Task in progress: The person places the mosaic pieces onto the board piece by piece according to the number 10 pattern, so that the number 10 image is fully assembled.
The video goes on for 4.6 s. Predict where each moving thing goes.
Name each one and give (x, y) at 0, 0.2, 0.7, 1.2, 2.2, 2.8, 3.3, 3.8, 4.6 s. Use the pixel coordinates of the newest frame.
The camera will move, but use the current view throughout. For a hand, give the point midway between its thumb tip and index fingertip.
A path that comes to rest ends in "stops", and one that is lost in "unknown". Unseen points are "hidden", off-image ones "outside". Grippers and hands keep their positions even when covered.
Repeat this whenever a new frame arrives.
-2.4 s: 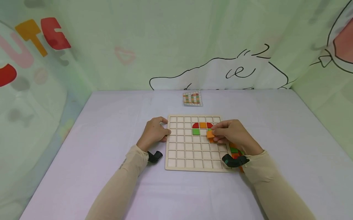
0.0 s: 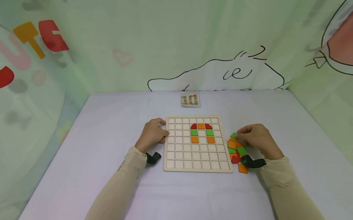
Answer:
green square tile: (234, 136) (234, 136) (233, 136) (230, 136) (213, 146) stops
green square tile: (248, 143) (248, 143) (248, 143) (248, 143) (248, 143) (248, 143) (248, 143) (246, 142) (239, 136)
right hand: (243, 135) (242, 137) (240, 134) (238, 133) (222, 144) (221, 144) (247, 133) (254, 142) (247, 133)

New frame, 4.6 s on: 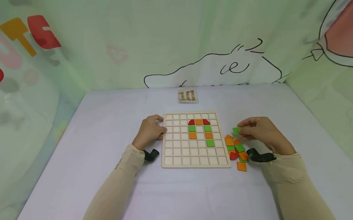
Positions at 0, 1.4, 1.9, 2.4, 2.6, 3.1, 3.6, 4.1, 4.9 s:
green square tile: (237, 131) (195, 142) stops
orange square tile: (229, 142) (229, 142) (229, 142) (229, 142) (229, 142) (230, 143) (230, 141) (218, 144) (206, 149)
right hand: (245, 128) (204, 139) (204, 140) (227, 131) (237, 136) (238, 144) (237, 139) (227, 141) (213, 147)

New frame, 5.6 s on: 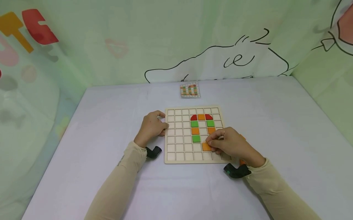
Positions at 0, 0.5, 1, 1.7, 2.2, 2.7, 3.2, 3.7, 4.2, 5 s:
red quarter-circle tile: (237, 152) (237, 152) (237, 151) (236, 148) (226, 147) (224, 146) (221, 146) (217, 147) (215, 146) (214, 147)
right hand: (215, 144) (233, 136) (241, 152) (241, 149) (233, 145) (230, 144) (227, 145) (226, 144) (225, 144) (234, 135)

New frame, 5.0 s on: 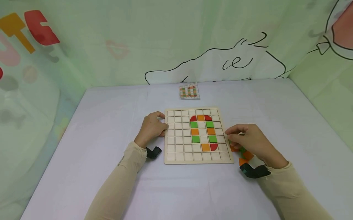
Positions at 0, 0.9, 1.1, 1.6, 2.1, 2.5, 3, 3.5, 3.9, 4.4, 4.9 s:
red quarter-circle tile: hidden (241, 146) (240, 147) (241, 147) (234, 144) (224, 143) (216, 144) (205, 145) (199, 145) stops
right hand: (233, 136) (248, 149) (248, 151) (247, 150) (240, 141) (229, 140) (223, 141) (214, 143) (208, 142) stops

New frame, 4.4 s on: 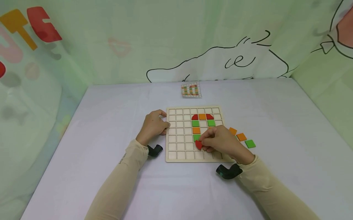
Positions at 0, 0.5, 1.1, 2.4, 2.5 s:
orange square tile: (233, 131) (233, 131) hidden (222, 124) (215, 122)
right hand: (208, 142) (208, 143) (225, 132) (230, 122) (224, 119)

